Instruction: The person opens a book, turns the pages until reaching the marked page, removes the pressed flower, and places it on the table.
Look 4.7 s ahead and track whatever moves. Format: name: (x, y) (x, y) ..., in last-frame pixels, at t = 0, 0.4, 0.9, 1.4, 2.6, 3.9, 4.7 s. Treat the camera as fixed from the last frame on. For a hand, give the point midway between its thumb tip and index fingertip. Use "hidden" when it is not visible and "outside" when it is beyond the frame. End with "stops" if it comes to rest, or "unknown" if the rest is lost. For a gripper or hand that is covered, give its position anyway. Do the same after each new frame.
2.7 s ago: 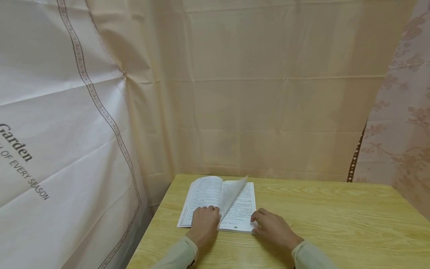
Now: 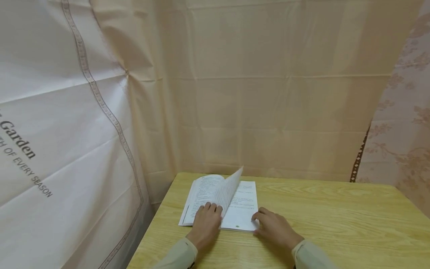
left hand: (220, 214) (220, 216) (225, 220) (227, 226) (224, 213) (222, 218) (230, 226)

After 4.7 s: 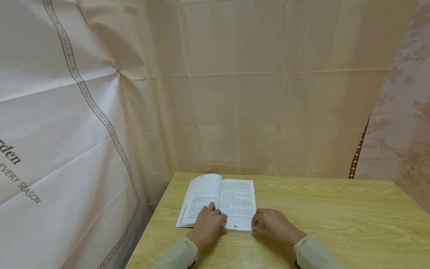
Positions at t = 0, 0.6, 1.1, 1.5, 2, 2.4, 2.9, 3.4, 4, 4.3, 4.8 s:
left hand: (227, 227) (227, 227) (227, 228) (227, 224) (220, 215) (219, 213) (222, 221) (225, 227) (226, 222) (222, 213) (215, 201)
right hand: (253, 228) (249, 230) (252, 224) (251, 217) (249, 221) (250, 230) (250, 227) (252, 225) (253, 218) (254, 221) (250, 230)

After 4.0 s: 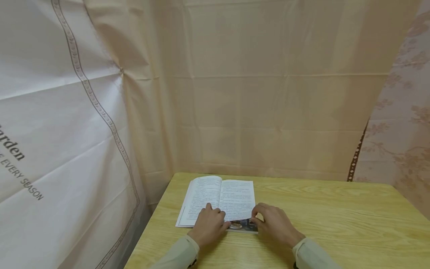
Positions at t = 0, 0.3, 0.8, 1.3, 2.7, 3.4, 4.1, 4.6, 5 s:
left hand: (226, 222) (222, 214) (215, 201) (212, 214) (217, 214) stops
right hand: (253, 219) (254, 222) (249, 230) (248, 228) (233, 208) (238, 208) (242, 210) (242, 210) (245, 208)

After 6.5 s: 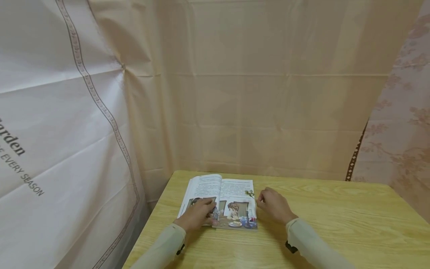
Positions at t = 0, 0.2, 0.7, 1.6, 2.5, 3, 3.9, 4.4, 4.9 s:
pressed flower sprig: (251, 195) (255, 195) (267, 195) (290, 200) (304, 210) stops
right hand: (260, 202) (263, 203) (274, 204) (297, 210) (313, 220) (312, 218) (267, 220) (257, 230) (258, 230)

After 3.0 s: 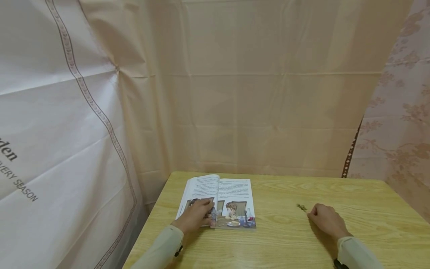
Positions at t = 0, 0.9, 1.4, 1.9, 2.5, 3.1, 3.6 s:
illustrated paperback book: (217, 201) (217, 202) (217, 202) (220, 200) (234, 199) stops
right hand: (310, 216) (266, 219) (256, 230) (256, 229) (255, 228) (256, 228) (271, 213)

